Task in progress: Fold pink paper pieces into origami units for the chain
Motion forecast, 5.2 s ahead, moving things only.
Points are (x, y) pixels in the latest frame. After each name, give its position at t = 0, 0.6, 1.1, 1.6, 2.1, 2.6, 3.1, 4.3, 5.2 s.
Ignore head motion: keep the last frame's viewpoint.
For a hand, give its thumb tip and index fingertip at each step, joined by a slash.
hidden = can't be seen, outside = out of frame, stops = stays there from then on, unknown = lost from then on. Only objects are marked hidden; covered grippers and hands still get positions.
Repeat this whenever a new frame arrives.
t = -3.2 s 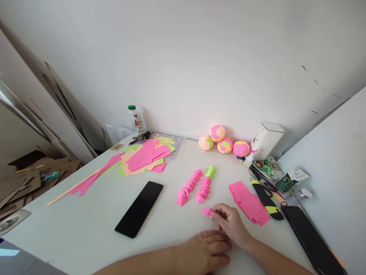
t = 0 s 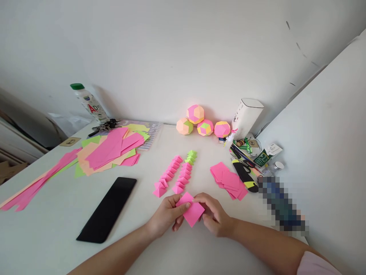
left hand: (191, 202)/(187, 209) (193, 205)/(194, 209) (195, 209)/(196, 206) (195, 208)/(195, 209) (194, 208)/(195, 209) (195, 208)/(196, 209) (196, 210)/(194, 211) (196, 210)/(193, 215) unknown
right hand: (201, 216)/(193, 204) (194, 208)/(197, 215) (196, 203)/(198, 209) (195, 203)/(198, 198) (195, 202)/(197, 206) stops

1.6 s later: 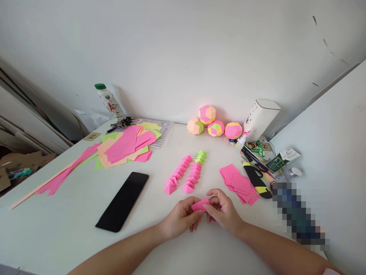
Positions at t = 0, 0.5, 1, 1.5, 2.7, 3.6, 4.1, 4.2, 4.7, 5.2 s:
right hand: (205, 204)/(207, 199) (205, 204)/(206, 207) stops

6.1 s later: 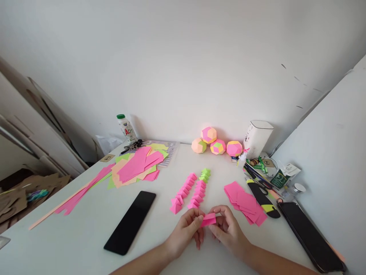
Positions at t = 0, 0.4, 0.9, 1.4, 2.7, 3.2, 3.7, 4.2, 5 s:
pink paper rectangle: (209, 219) (207, 222) (203, 218) (204, 220) (206, 219) (206, 220) (206, 220) (205, 220) (205, 226)
left hand: (204, 214)/(203, 220) (202, 213)/(204, 220) (203, 212)/(202, 223) (203, 213)/(202, 227) (210, 226)/(207, 232) (210, 226)/(208, 232) (208, 223)/(207, 230) (207, 221)/(207, 226) (207, 234)/(206, 238)
right hand: (211, 224)/(213, 216) (212, 225)/(210, 222) (209, 233)/(204, 223) (208, 237)/(204, 223) (208, 225)/(209, 232) (208, 225)/(211, 232) (211, 222)/(212, 214) (210, 222)/(211, 231) (209, 229)/(212, 236)

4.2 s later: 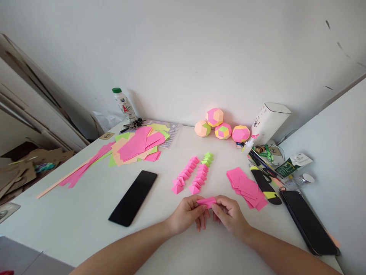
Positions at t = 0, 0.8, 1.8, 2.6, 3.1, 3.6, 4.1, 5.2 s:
pink paper rectangle: (207, 202) (207, 208) (208, 208) (209, 199) (214, 205) (212, 211) stops
left hand: (209, 204)/(209, 208) (209, 215)/(207, 218) (212, 216)/(206, 217) (207, 201)/(199, 201) (210, 208)/(210, 208) (211, 210)/(200, 210) (210, 212)/(206, 207) (211, 211)/(214, 210)
right hand: (212, 205)/(213, 213) (211, 211)/(213, 218) (210, 211)/(212, 219) (219, 204)/(223, 214) (214, 205)/(213, 206) (211, 208)/(221, 215) (212, 208)/(219, 216) (212, 207)/(214, 209)

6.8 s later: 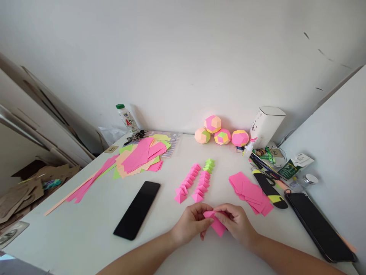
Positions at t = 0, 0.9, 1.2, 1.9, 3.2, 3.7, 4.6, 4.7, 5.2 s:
pink paper rectangle: (216, 222) (216, 224) (216, 224) (216, 222) (213, 226) (217, 222) (211, 216) (211, 216) (210, 220)
left hand: (216, 218)/(214, 214) (214, 214)/(211, 218) (213, 215)/(209, 219) (208, 208)/(203, 215) (214, 218)/(208, 222) (205, 206)/(202, 211) (206, 208)/(201, 207) (206, 209)/(201, 209) (207, 212)/(208, 211)
right hand: (216, 213)/(212, 214) (215, 215)/(213, 218) (215, 215)/(212, 219) (216, 213)/(214, 217) (214, 219)/(218, 226) (218, 212)/(223, 219) (215, 214)/(216, 213) (214, 215)/(214, 208) (213, 219)/(218, 223)

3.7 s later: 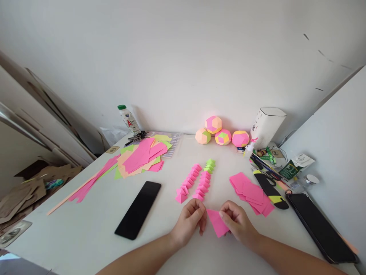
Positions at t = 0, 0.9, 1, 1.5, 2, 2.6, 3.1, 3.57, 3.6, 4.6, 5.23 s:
pink paper rectangle: (217, 222) (211, 216) (211, 216) (211, 220) stops
left hand: (206, 206)/(203, 211) (206, 208)/(202, 207) (207, 209)/(201, 209) (207, 212)/(209, 211) (212, 218)/(214, 205) (214, 217)/(218, 214) (214, 218)/(219, 215) (215, 218)/(222, 216) (215, 218)/(222, 217) (215, 218)/(222, 215) (215, 218)/(223, 219)
right hand: (219, 212)/(224, 219) (216, 214)/(216, 213) (215, 215)/(215, 208) (214, 219)/(219, 224) (216, 217)/(222, 225) (216, 216)/(220, 223) (217, 217)/(216, 226) (218, 214)/(219, 221) (217, 214)/(219, 219) (217, 215)/(213, 214) (217, 214)/(214, 216)

